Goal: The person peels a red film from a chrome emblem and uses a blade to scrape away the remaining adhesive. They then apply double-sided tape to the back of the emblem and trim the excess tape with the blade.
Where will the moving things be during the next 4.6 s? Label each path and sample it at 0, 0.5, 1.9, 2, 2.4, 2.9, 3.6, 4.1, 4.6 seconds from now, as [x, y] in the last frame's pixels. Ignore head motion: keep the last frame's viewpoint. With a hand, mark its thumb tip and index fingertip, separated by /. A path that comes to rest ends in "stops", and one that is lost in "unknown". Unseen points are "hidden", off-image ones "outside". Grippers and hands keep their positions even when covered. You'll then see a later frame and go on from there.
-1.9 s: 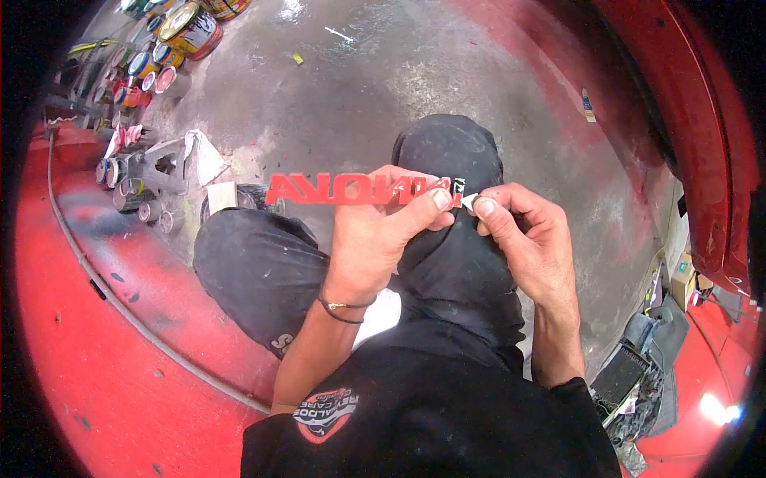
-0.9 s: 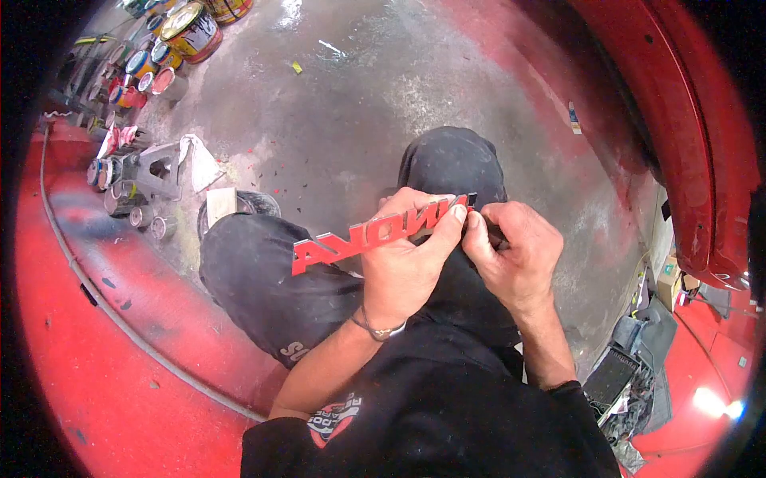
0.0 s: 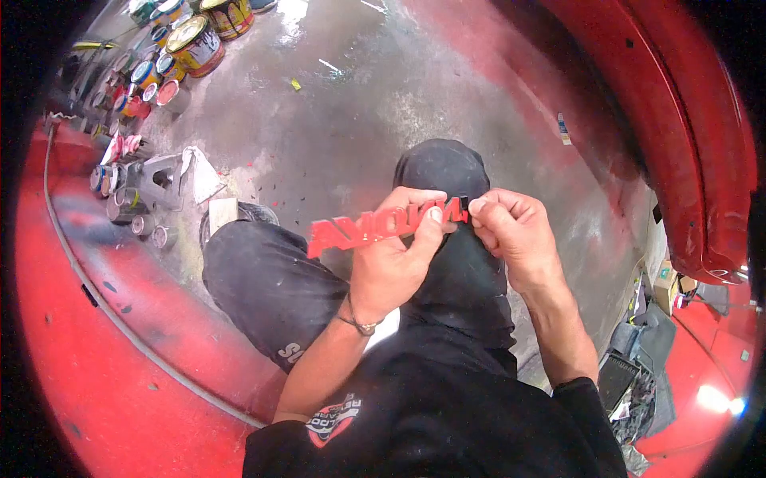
red-backed INNOVA emblem: [390, 223] [390, 199] [373, 186] [363, 194] [358, 201] [396, 164] [408, 136] stops
metal utility blade: [486, 238] [483, 241] [529, 139] [507, 156] [450, 226] [480, 210] [461, 200] stops
left hand: [436, 209]/[440, 201] [430, 213]/[441, 221] [411, 187]/[423, 182] [396, 190]/[408, 184] [381, 190]/[382, 188] [437, 192]/[425, 195] [434, 172]/[415, 168] stops
right hand: [475, 204]/[472, 220] [488, 253]/[461, 224] [516, 146]/[509, 142] [505, 155]/[492, 155] [454, 216]/[429, 219] [484, 205]/[476, 212] [467, 193]/[457, 204] stops

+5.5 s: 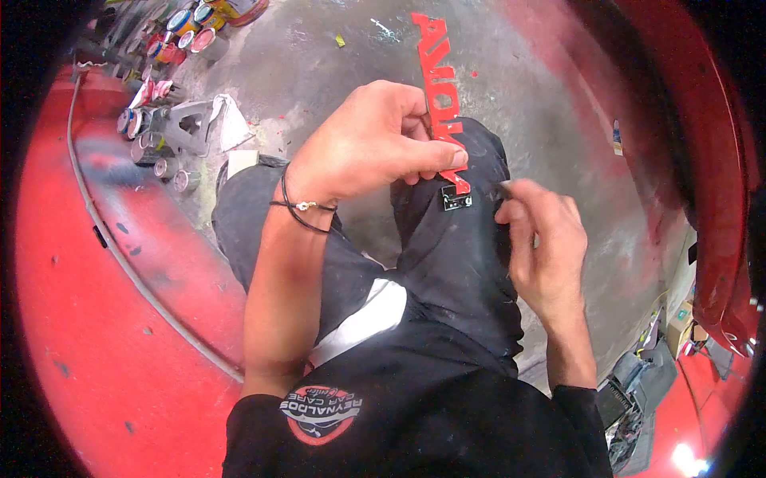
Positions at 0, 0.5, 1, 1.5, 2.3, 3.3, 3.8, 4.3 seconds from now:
metal utility blade: [507, 196] [506, 201] [510, 204] [510, 201] [510, 197] [509, 197] [504, 194] [499, 215]
right hand: [507, 209]/[503, 192] [494, 202]/[498, 191] [494, 203]/[500, 193] [493, 200]/[499, 190] [494, 197]/[499, 190] [493, 198]/[501, 194] [484, 197]/[501, 195] [480, 199]/[499, 212]

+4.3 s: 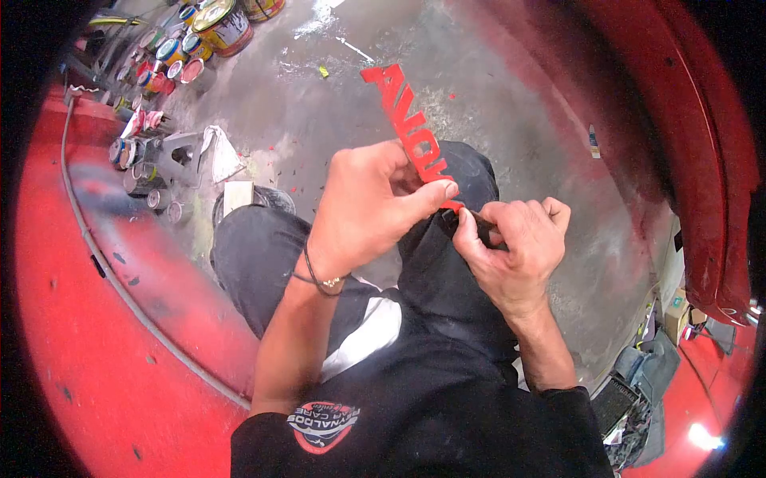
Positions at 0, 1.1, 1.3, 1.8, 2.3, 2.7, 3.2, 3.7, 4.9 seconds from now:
red-backed INNOVA emblem: [420, 145] [341, 132] [330, 135] [299, 126] [275, 117] [449, 76] [441, 90] [460, 139] [455, 116]
metal utility blade: [485, 226] [550, 200] [527, 183] [542, 177] [471, 86] [590, 84] [555, 136] [545, 209] [543, 214]
left hand: [450, 189]/[436, 179] [384, 125]/[415, 131] [375, 125]/[394, 110] [316, 105]/[351, 103] [281, 100]/[297, 94] [478, 78]/[476, 103] [468, 101]/[455, 119] [477, 156]/[466, 166] [477, 115]/[467, 114]
right hand: [467, 214]/[485, 223] [521, 189]/[527, 172] [501, 181]/[510, 155] [530, 153]/[519, 141] [448, 77]/[457, 82] [606, 69]/[569, 82] [577, 119]/[560, 109] [546, 210]/[533, 197] [551, 210]/[536, 205]

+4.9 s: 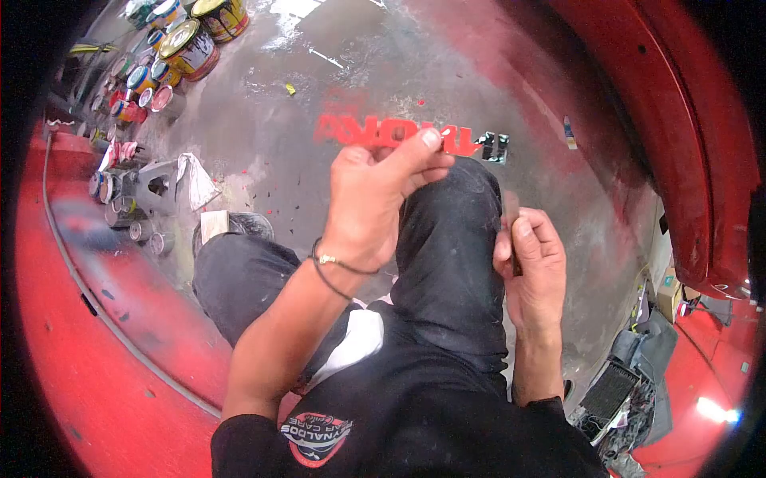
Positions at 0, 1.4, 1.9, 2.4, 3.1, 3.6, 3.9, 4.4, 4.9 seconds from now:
red-backed INNOVA emblem: [410, 137] [419, 228] [420, 228] [420, 228] [423, 234] [421, 232] [422, 232] [429, 242] [451, 286]
metal utility blade: [512, 227] [467, 272] [467, 274] [468, 273] [477, 265] [469, 275] [470, 274] [482, 279] [487, 275]
left hand: [432, 134]/[424, 133] [437, 217]/[435, 226] [437, 221]/[437, 227] [439, 220]/[439, 225] [440, 224]/[434, 230] [437, 224]/[438, 228] [439, 224]/[437, 228] [450, 233]/[442, 238] [466, 275]/[457, 272]
right hand: [520, 222]/[505, 218] [468, 266]/[467, 267] [469, 267]/[467, 271] [470, 267]/[467, 269] [479, 256]/[476, 256] [474, 265]/[471, 266] [474, 264]/[470, 265] [484, 261]/[477, 263] [488, 259]/[478, 268]

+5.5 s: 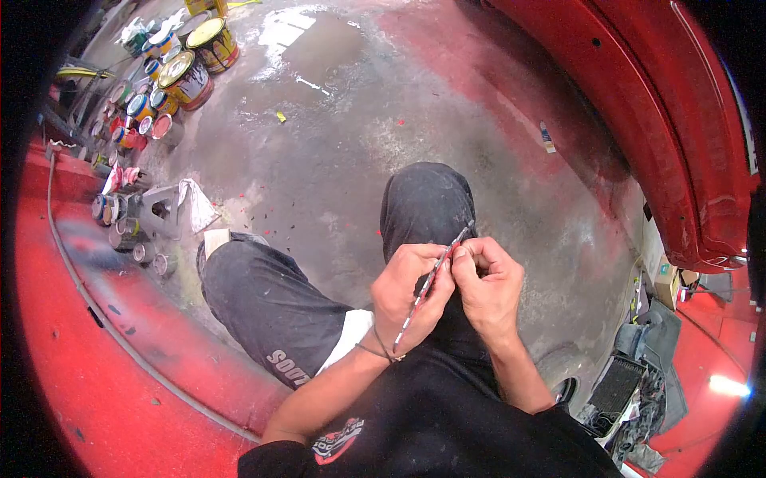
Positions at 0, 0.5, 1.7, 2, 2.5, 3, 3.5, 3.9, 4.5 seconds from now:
red-backed INNOVA emblem: [432, 278] [422, 264] [285, 200] [287, 167] [257, 110] [400, 184] [410, 172] [416, 179] [417, 176]
metal utility blade: [476, 265] [491, 271] [409, 155] [450, 114] [537, 155] [465, 203] [460, 225] stops
left hand: [446, 263]/[440, 260] [436, 253]/[434, 251] [309, 190]/[310, 199] [309, 165]/[303, 170] [268, 103]/[277, 110] [409, 200]/[401, 207] [420, 185]/[413, 192] [425, 193]/[416, 198] [427, 191]/[418, 196]
right hand: [458, 251]/[456, 256] [468, 256]/[469, 255] [383, 163]/[386, 152] [444, 123]/[430, 121] [549, 124]/[531, 117] [467, 203]/[455, 206] [455, 219]/[452, 219] stops

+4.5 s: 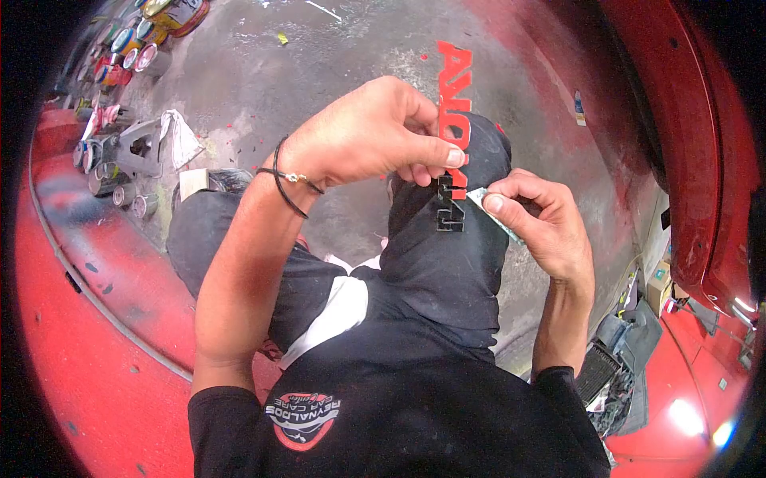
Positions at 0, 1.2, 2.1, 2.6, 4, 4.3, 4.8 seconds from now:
red-backed INNOVA emblem: [452, 136] [497, 130] [507, 136] [498, 130] [475, 126] [487, 130] [481, 129]
metal utility blade: [493, 212] [519, 210] [517, 195] [562, 182] [558, 168] [536, 187] [516, 178]
left hand: [464, 161]/[447, 162] [492, 156]/[480, 146] [504, 156]/[490, 146] [497, 152]/[478, 142] [488, 152]/[474, 154] [493, 153]/[475, 155] [476, 143]/[470, 135]
right hand: [487, 204]/[486, 204] [522, 221]/[526, 201] [528, 209]/[523, 189] [567, 199]/[570, 182] [535, 183]/[530, 181] [516, 194]/[512, 181] [504, 190]/[500, 175]

